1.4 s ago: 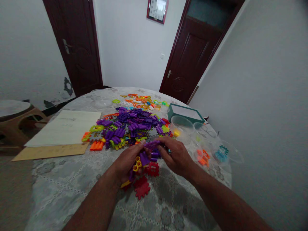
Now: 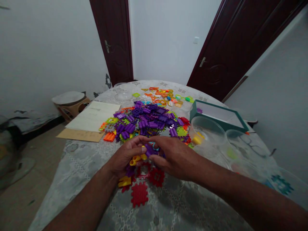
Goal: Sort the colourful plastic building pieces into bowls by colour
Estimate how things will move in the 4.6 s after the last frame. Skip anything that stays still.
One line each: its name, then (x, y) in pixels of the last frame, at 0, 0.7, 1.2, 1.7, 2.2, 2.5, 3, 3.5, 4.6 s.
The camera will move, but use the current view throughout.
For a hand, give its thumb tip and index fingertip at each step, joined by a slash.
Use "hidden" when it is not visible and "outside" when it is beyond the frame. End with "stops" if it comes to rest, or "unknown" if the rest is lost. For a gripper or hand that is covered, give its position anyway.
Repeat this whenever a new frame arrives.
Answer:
short purple tube block: (150, 151) (201, 115) hidden hidden hidden hidden hidden hidden hidden
small yellow tube block: (141, 157) (144, 153) (148, 147) (148, 148) (192, 161) (224, 161) (195, 141) (195, 141) hidden
small yellow tube block: (133, 161) (134, 162) (132, 158) (132, 161) (133, 156) (135, 156) (135, 154) (132, 157) hidden
purple window tile: (130, 171) (130, 173) (129, 170) (127, 172) (130, 169) (131, 167) (132, 165) (131, 168) (133, 167)
left hand: (148, 149)/(149, 142) (147, 152)/(147, 141) (143, 148)/(143, 140) (145, 149)/(145, 142) (143, 143)/(144, 139) (143, 141)/(145, 140) (139, 137)/(142, 139) (139, 136)/(141, 140) (136, 134)/(140, 140)
right hand: (151, 157)/(145, 144) (202, 122)/(199, 118) (199, 129)/(195, 123) (146, 157)/(148, 144) (195, 175)/(195, 161) (230, 172)/(227, 159) (218, 139)/(213, 131) (136, 173)/(130, 156) (178, 147)/(177, 136)

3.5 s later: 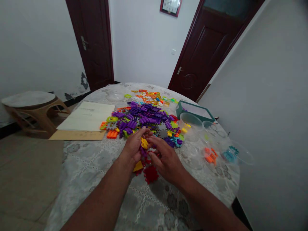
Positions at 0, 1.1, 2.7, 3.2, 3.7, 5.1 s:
purple window tile: (143, 153) (144, 153) (218, 160) (227, 158) (209, 107) hidden
solid red square tile: (151, 175) (151, 175) (151, 175) (152, 170) (155, 161) (145, 160)
grey gear: (162, 131) (162, 131) (162, 131) (162, 131) (162, 131) (144, 146)
right hand: (151, 153)/(146, 140) (179, 130)/(176, 124) (226, 165)/(221, 156) (235, 162)/(230, 154) (214, 112)/(214, 104) (151, 156)/(150, 143)

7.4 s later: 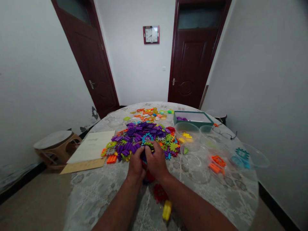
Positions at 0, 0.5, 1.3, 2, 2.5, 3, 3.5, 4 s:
long yellow double tube block: (167, 210) (167, 210) (167, 210) (167, 210) (167, 210) (155, 180) (155, 176) (155, 176)
solid red square tile: hidden hidden (135, 164) (135, 166) (130, 161) (119, 162) (122, 161) (126, 164)
red window tile: (160, 193) (160, 193) (160, 193) (160, 193) (160, 193) (151, 170) (153, 166) (156, 162)
lime green tile: (150, 146) (140, 151) (145, 136) (142, 133) (154, 144) (158, 196) (158, 168) (168, 162)
light blue frame tile: hidden hidden (137, 159) (137, 159) (135, 155) (125, 154) (129, 155) (132, 158)
light blue gear: (148, 139) (139, 140) (135, 144) (131, 147) hidden hidden hidden (127, 143)
red square tile: (150, 176) (139, 178) (121, 181) stops
left hand: (145, 146)/(144, 146) (134, 146)/(133, 142) (132, 146)/(132, 143) (135, 146)/(134, 142) (131, 147)/(129, 143) (119, 146)/(119, 141) (124, 146)/(123, 140) (131, 149)/(129, 142)
right hand: (148, 147)/(146, 144) (138, 155)/(134, 150) (139, 136)/(140, 133) (136, 134)/(137, 131) (150, 143)/(151, 143) (154, 192)/(154, 195) (154, 164)/(157, 167) (169, 159)/(167, 154)

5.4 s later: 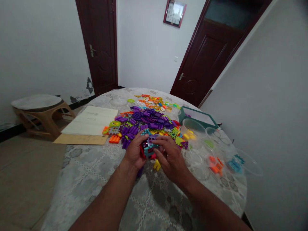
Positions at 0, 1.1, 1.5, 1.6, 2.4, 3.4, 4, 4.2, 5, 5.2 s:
solid red square tile: (142, 153) (146, 152) (148, 155) (148, 155) (148, 157) (148, 157) (150, 162) stops
light blue frame tile: (150, 150) (246, 156) hidden hidden hidden hidden hidden hidden hidden hidden
purple window tile: (152, 140) (155, 143) (157, 145) (158, 146) (161, 149) (193, 115) hidden hidden hidden hidden
light blue gear: (144, 133) (150, 132) (154, 134) (154, 135) (155, 136) (155, 137) (161, 141) (166, 140) (252, 160) (241, 162)
flat purple tile: hidden hidden hidden hidden hidden (154, 150) (159, 155) (158, 155) stops
left hand: (150, 136)/(148, 131) (154, 138)/(152, 129) (157, 140)/(154, 131) (157, 140)/(155, 132) (159, 139)/(157, 134) (158, 142)/(155, 132) (164, 148)/(163, 135) (164, 148)/(163, 136) (162, 146)/(163, 137) (161, 144)/(163, 138)
right hand: (156, 151)/(152, 144) (258, 159)/(256, 156) (239, 155)/(233, 149) (220, 153)/(215, 146) (166, 151)/(165, 145) (198, 121)/(197, 117) (166, 140)/(163, 139) (173, 142)/(171, 139) (256, 163)/(254, 160) (252, 160)/(249, 158)

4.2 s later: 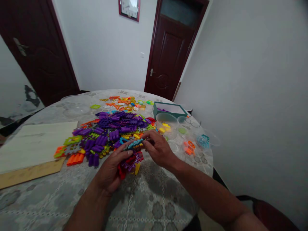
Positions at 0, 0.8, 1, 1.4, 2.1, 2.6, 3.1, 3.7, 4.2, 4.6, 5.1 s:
solid red square tile: (121, 173) (121, 171) (120, 171) (121, 171) (122, 170) (120, 170) (122, 168) stops
red tile with round hole: hidden hidden hidden hidden (132, 161) (131, 160) (132, 161) (167, 145) (169, 149) stops
light blue gear: (135, 144) (211, 136) (205, 141) stops
flat purple tile: (131, 161) (130, 160) (130, 159) (132, 158) (165, 135) (163, 111) hidden hidden hidden hidden hidden
left hand: (135, 153)/(134, 139) (132, 151)/(134, 140) (131, 150)/(134, 141) (132, 150)/(135, 142) (130, 148)/(134, 142) (128, 147)/(132, 142) (127, 147)/(133, 142) (127, 146)/(132, 141) (128, 146)/(131, 141) (127, 146)/(131, 142) (126, 144)/(131, 142)
right hand: (144, 142)/(141, 140) (215, 138)/(214, 136) (212, 137)/(211, 136) (152, 160)/(144, 154) (164, 135)/(163, 130) (170, 114)/(169, 110) (135, 163)/(128, 161) (172, 145)/(168, 138) (180, 141)/(177, 135) (169, 152)/(166, 150) (150, 170)/(144, 162)

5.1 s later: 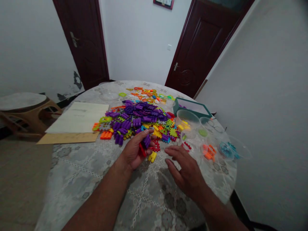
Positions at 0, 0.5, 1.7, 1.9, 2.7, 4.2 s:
solid red square tile: (142, 150) (150, 147) (187, 149) stops
purple triple tube block: (147, 141) (147, 139) (155, 142) (161, 142) (185, 106) hidden
grey gear: hidden hidden (148, 140) (149, 140) (154, 137) hidden
left hand: (148, 131)/(153, 131) (147, 132)/(152, 132) (150, 133)/(157, 135) (156, 136)/(158, 135) (156, 139)/(151, 127) (145, 130)/(144, 129)
right hand: (169, 161)/(164, 151) (153, 153)/(150, 145) (159, 147)/(154, 137) (166, 143)/(162, 137) (191, 105)/(190, 101) (173, 99)/(173, 96)

